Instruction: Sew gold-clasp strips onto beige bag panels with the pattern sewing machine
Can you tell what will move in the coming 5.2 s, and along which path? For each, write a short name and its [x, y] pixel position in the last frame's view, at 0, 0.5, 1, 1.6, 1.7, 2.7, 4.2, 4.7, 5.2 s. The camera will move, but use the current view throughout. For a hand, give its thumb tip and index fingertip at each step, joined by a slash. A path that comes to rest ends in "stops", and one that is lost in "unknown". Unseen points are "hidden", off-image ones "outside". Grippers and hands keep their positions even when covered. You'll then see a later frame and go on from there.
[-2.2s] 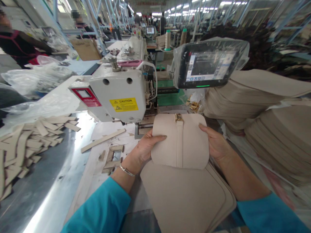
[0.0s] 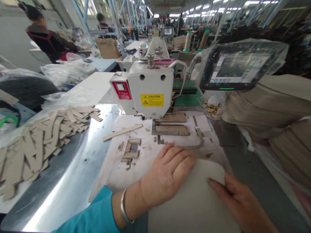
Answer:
beige bag panel: [192, 201] [196, 133] [180, 135] [178, 135] [179, 135] [178, 135] [181, 133] stops
narrow beige strip: [123, 131] [123, 131] [123, 131] [123, 131] [123, 131] [123, 131] [147, 145] stops
left hand: [185, 170]/[193, 163] [187, 172]/[184, 152] [177, 165]/[171, 148] [179, 160]/[174, 147] [179, 158]/[174, 149] [180, 160]/[175, 152] [153, 147]/[158, 145] stops
right hand: [214, 176]/[210, 169] [209, 125]/[208, 124] [197, 129]/[195, 119] [198, 153]/[193, 145] [198, 152]/[194, 147] [193, 127]/[191, 119] [214, 99]/[216, 96] [228, 103]/[232, 96] [197, 110]/[193, 111]

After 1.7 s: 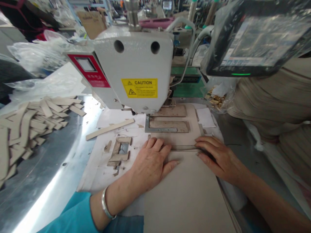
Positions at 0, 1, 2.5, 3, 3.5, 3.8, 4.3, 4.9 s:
narrow beige strip: [110, 128] [110, 128] [138, 146] [138, 147] [137, 147] [141, 138] [169, 120] [171, 121]
gold clasp: hidden hidden hidden hidden hidden [201, 104] [187, 122] [190, 121]
left hand: [178, 162]/[172, 149] [178, 164]/[172, 153] [147, 147]/[152, 144] [146, 148]/[152, 144] [146, 148]/[153, 144] [150, 140]/[153, 137] [177, 130]/[175, 131] [182, 134]/[176, 117]
right hand: [200, 154]/[195, 147] [194, 123]/[192, 113] [220, 88]/[223, 85] [240, 93]/[246, 84] [199, 101]/[194, 102] [203, 102]/[197, 106] [188, 129]/[181, 123] [182, 119]/[187, 124]

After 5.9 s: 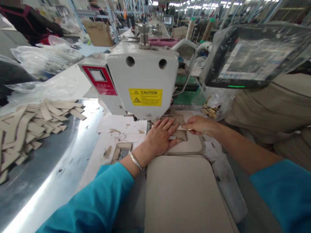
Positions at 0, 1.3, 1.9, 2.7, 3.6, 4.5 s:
narrow beige strip: [173, 127] [172, 128] [170, 128] [168, 128] [141, 124] [169, 124]
gold clasp: [190, 129] [188, 128] [189, 128] [185, 128] [158, 128] [188, 126]
left hand: [181, 140]/[178, 125] [179, 140]/[177, 124] [162, 140]/[164, 129] [157, 140]/[158, 135] [131, 137]/[131, 131] [156, 140]/[159, 133]
right hand: [178, 129]/[189, 130] [183, 127]/[188, 127] [183, 127]/[188, 130] [183, 128]/[185, 130] [156, 126]/[157, 127] [184, 126]/[186, 127]

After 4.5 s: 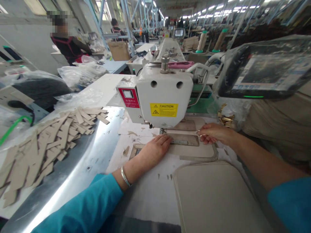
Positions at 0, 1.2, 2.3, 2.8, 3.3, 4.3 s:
beige bag panel: [190, 144] [228, 133] hidden hidden hidden hidden
beige bag panel: [214, 197] [214, 197] [214, 197] [215, 215] [203, 146] [190, 148]
narrow beige strip: [182, 132] [223, 130] hidden hidden hidden hidden
gold clasp: [201, 135] [253, 125] hidden hidden hidden hidden
left hand: [169, 146]/[172, 140] [187, 155]/[185, 149] [204, 190]/[204, 174] [186, 173]/[190, 160] [191, 190]/[187, 164] [184, 174]/[180, 161]
right hand: [196, 134]/[199, 135] [244, 124]/[249, 127] outside [254, 203]/[244, 201] [212, 133]/[210, 133] [215, 174]/[208, 164]

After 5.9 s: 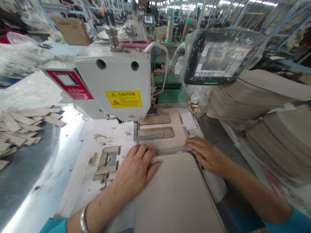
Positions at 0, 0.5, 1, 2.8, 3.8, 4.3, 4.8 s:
gold clasp: hidden hidden hidden [188, 109] [168, 129] [167, 135] hidden
left hand: [158, 163]/[155, 154] [158, 163]/[156, 151] [162, 173]/[153, 153] [15, 152]/[20, 153] [166, 139]/[168, 127] [165, 142]/[166, 123] [168, 133]/[168, 121]
right hand: [195, 151]/[184, 147] [193, 149]/[183, 146] [176, 160]/[165, 147] [186, 103]/[184, 107] [174, 137]/[166, 126] [173, 141]/[164, 129] unknown

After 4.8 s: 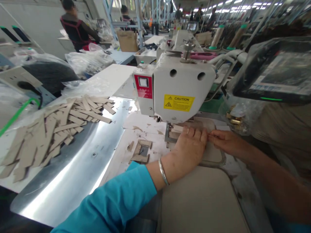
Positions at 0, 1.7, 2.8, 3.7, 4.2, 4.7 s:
left hand: [203, 142]/[205, 130] [192, 148]/[185, 130] [201, 149]/[199, 130] [201, 147]/[200, 133] [188, 146]/[184, 132] [191, 145]/[180, 133]

